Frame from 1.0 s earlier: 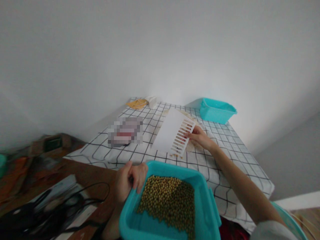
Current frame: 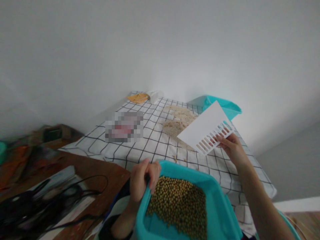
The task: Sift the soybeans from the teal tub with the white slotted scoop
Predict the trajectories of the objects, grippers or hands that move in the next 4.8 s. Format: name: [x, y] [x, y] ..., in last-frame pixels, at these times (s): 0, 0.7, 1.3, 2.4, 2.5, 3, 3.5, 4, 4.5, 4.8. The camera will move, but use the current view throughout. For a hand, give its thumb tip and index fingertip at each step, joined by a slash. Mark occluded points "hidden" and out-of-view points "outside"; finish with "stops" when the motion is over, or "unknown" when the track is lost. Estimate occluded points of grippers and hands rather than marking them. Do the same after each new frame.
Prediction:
white slotted scoop: [207, 129] [197, 140] [196, 139] [190, 143] [190, 143] [191, 143] [208, 127] [222, 124] [216, 124] [215, 123]
teal tub of soybeans: [184, 206] [186, 208] [185, 207] [180, 206] [179, 206] [181, 207] [181, 205] [164, 191] [173, 192] [178, 192]
right hand: [216, 137]/[216, 135] [208, 144]/[206, 141] [208, 142]/[205, 139] [202, 147]/[200, 146] [202, 147]/[200, 146] [203, 149]/[200, 147] [220, 133]/[218, 133] [226, 130]/[227, 132] [220, 130]/[221, 133] [219, 131]/[220, 133]

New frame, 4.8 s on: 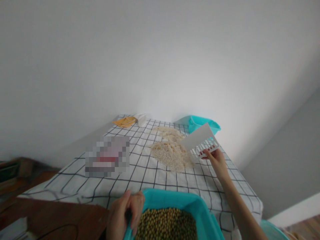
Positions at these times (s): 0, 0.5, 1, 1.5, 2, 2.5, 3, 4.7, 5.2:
white slotted scoop: [201, 141] [199, 142] [202, 144] [193, 150] [194, 153] [214, 167] [212, 164] [205, 170] [207, 157]
teal tub of soybeans: [170, 227] [174, 231] [177, 234] [180, 238] [183, 239] outside outside hidden hidden
left hand: [130, 191]/[132, 226] [132, 191]/[134, 229] [134, 193]/[137, 232] [136, 194]/[141, 234] [139, 193]/[143, 236] [160, 199]/[162, 239] [151, 198]/[157, 237] unknown
right hand: [204, 149]/[206, 151] [205, 149]/[206, 149] [209, 149]/[209, 148] [204, 154]/[202, 150] [205, 156]/[203, 153] [226, 171]/[222, 167] [224, 169]/[219, 161] [217, 170]/[213, 169] [217, 160]/[216, 157]

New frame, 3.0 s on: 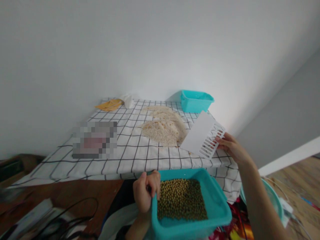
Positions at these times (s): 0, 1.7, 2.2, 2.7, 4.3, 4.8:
white slotted scoop: [203, 136] [197, 142] [199, 130] [193, 118] [186, 102] [189, 101]
right hand: [214, 139]/[211, 132] [207, 140]/[205, 140] [208, 132]/[208, 129] [202, 121]/[202, 118] [190, 106]/[191, 107] [191, 106]/[194, 107]

